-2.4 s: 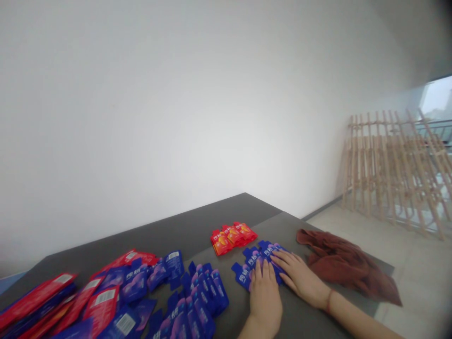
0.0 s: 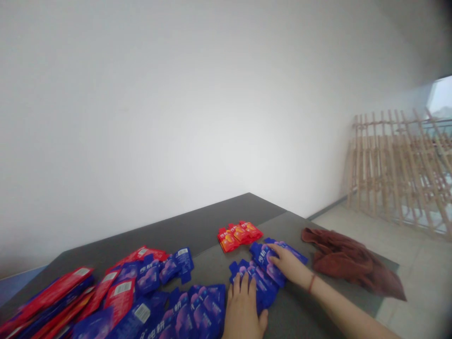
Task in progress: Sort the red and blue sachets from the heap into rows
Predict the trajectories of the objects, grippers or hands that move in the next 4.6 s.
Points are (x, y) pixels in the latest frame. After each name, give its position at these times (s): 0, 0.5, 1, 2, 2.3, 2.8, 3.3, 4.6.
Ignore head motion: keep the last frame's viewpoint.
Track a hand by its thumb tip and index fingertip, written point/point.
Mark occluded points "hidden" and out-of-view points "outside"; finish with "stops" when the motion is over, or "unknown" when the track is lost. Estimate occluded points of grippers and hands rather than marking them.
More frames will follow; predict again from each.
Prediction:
small bunch of blue sachets: (253, 282) (255, 278) (259, 274) (260, 270) (260, 266) (256, 274) stops
fanned bunch of blue sachets: (194, 314) (194, 314) (194, 314) (194, 314) (194, 314) (194, 314) (208, 312) (272, 255)
left hand: (263, 313)/(256, 280) (263, 302)/(259, 277) (254, 272)/(256, 262) (273, 300)/(262, 265) (277, 285)/(270, 260) (197, 288)/(205, 277) (198, 323)/(196, 296) (274, 258)/(265, 240)
right hand: (271, 259)/(264, 246) (275, 249)/(271, 250) (277, 243)/(270, 240) (279, 249)/(282, 242) (273, 254)/(277, 245) (226, 311)/(224, 278) (215, 307)/(215, 299) (271, 250)/(269, 249)

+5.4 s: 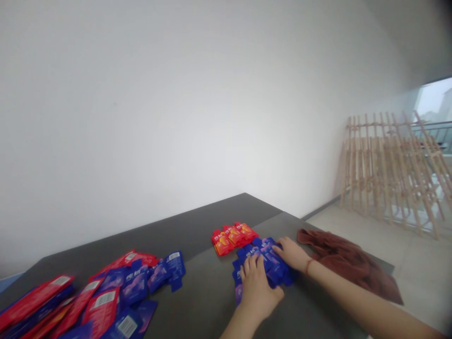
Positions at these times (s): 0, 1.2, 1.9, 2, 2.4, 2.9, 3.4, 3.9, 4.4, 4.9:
fanned bunch of blue sachets: (264, 262) (263, 266) (260, 268) (260, 268) (260, 275) stops
blue sachet: (121, 330) (121, 330) (121, 330) (121, 330) (121, 330) (121, 330) outside (138, 333) outside (190, 336)
left hand: (278, 287)/(262, 257) (266, 296)/(258, 267) (260, 293)/(250, 266) (261, 288)/(250, 264) (233, 264)/(232, 249) (225, 262)/(223, 246) (115, 314)/(121, 294) (139, 321)/(147, 298) outside/(190, 318) outside/(195, 314)
right hand: (275, 246)/(276, 246) (264, 267)/(259, 250) (270, 278)/(259, 269) (266, 271)/(260, 268) (243, 233)/(241, 231) (234, 242)/(234, 235) outside/(124, 314) (160, 312)/(160, 310) outside outside/(194, 320)

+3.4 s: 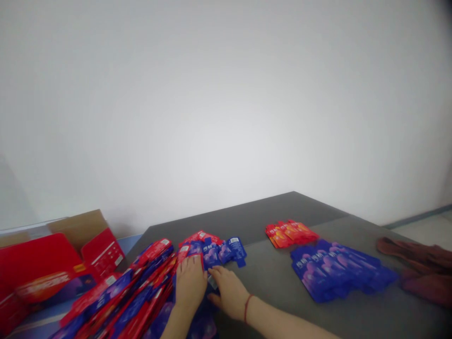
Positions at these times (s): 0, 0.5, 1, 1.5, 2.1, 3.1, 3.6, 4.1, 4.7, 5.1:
fanned bunch of blue sachets: (337, 269) (337, 269) (337, 269) (337, 269) (337, 264) (331, 258) (332, 260) (329, 264) (336, 268) (336, 268)
blue sachet: (206, 289) (222, 284) (252, 300) (262, 301) (268, 303) (269, 282) (269, 282) (269, 282) (263, 299) (246, 291)
left hand: (202, 269)/(203, 257) (218, 278)/(221, 265) (243, 301)/(255, 290) (252, 324)/(257, 289) (273, 320)/(270, 292) (362, 285)/(335, 249) (342, 281)/(319, 250) (331, 297)/(318, 264) (247, 286)/(256, 272) (241, 260)/(235, 244)
right hand: (211, 302)/(207, 271) (232, 277)/(232, 276) (260, 313)/(245, 303) (272, 338)/(260, 292) (326, 291)/(311, 274) (362, 276)/(345, 248) (349, 254)/(340, 244) (348, 264)/(340, 250) (264, 320)/(263, 283) (254, 317)/(241, 277)

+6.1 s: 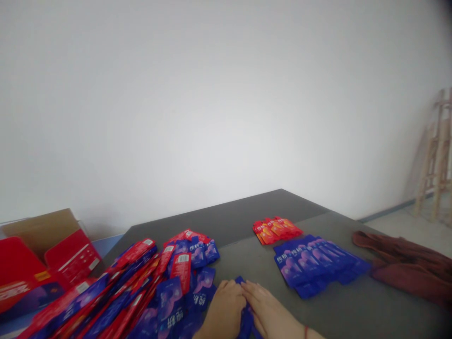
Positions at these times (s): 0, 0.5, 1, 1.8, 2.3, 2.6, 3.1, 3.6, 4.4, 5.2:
blue sachet: (249, 318) (250, 299) (258, 295) (272, 285) (275, 285) (270, 285) stops
blue sachet: (242, 312) (236, 305) (247, 296) (261, 286) (264, 286) (263, 286) (257, 287) stops
blue sachet: (193, 328) (193, 328) (193, 328) (193, 328) (193, 328) (193, 328) (193, 328) outside (222, 320) (234, 323)
left hand: (240, 301)/(247, 305) (251, 331)/(246, 292) (259, 332)/(250, 290) (269, 322)/(262, 280) (274, 319)/(264, 279) (273, 318)/(262, 277) (229, 338)/(236, 305) outside/(225, 314) (221, 337)/(222, 319) unknown
right hand: (255, 317)/(239, 293) (252, 314)/(242, 287) (264, 292)/(253, 275) (280, 285)/(266, 268) (302, 298)/(281, 279) (285, 305)/(261, 276) (271, 303)/(259, 280) outside/(206, 309) (224, 316)/(227, 331) (244, 313)/(233, 303)

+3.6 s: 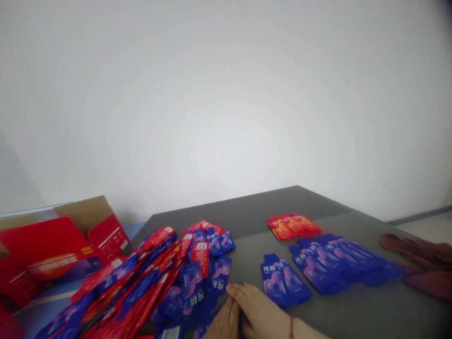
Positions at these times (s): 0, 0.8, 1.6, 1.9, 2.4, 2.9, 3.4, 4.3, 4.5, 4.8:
blue sachet: (275, 282) (275, 282) (275, 282) (277, 280) (279, 277) (277, 278) (275, 277) (279, 274) stops
blue sachet: (206, 329) (242, 303) (254, 303) (273, 280) (271, 279) (264, 278) (261, 277) (266, 273) stops
left hand: (222, 323)/(240, 300) (240, 319)/(240, 304) unknown
right hand: (246, 326)/(224, 293) (242, 301)/(243, 315) (262, 301)/(250, 290) (282, 282)/(263, 270) (287, 300)/(278, 270) (287, 306)/(275, 272) (287, 301)/(275, 273) (297, 300)/(278, 271) (295, 300)/(276, 271) (296, 295)/(277, 267)

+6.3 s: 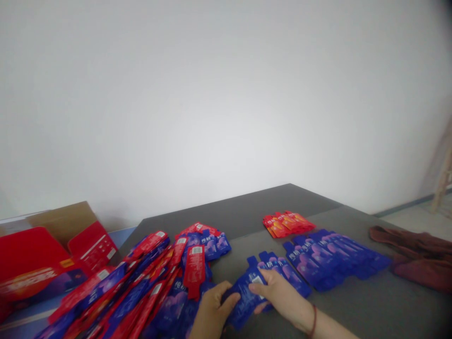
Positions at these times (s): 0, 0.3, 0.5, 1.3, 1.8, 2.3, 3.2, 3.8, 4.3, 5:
blue sachet: (245, 294) (258, 285) (252, 289) (252, 278) stops
blue sachet: (206, 292) (213, 295) (212, 296) (224, 295) (239, 307) (236, 308) (226, 327) (240, 300) (244, 293) (246, 294)
left hand: (238, 294)/(238, 302) (215, 291)/(219, 282) (213, 297)/(211, 279) (230, 306)/(227, 273) (247, 318)/(248, 329) (229, 329)/outside (216, 307)/(220, 296) (239, 306)/(242, 282) (243, 313)/(244, 281) (226, 291)/(231, 273)
right hand: (246, 285)/(245, 290) (259, 282)/(244, 273) (255, 316)/(241, 293) (250, 320)/(237, 280) (234, 303)/(240, 305) (242, 295)/(243, 304) unknown

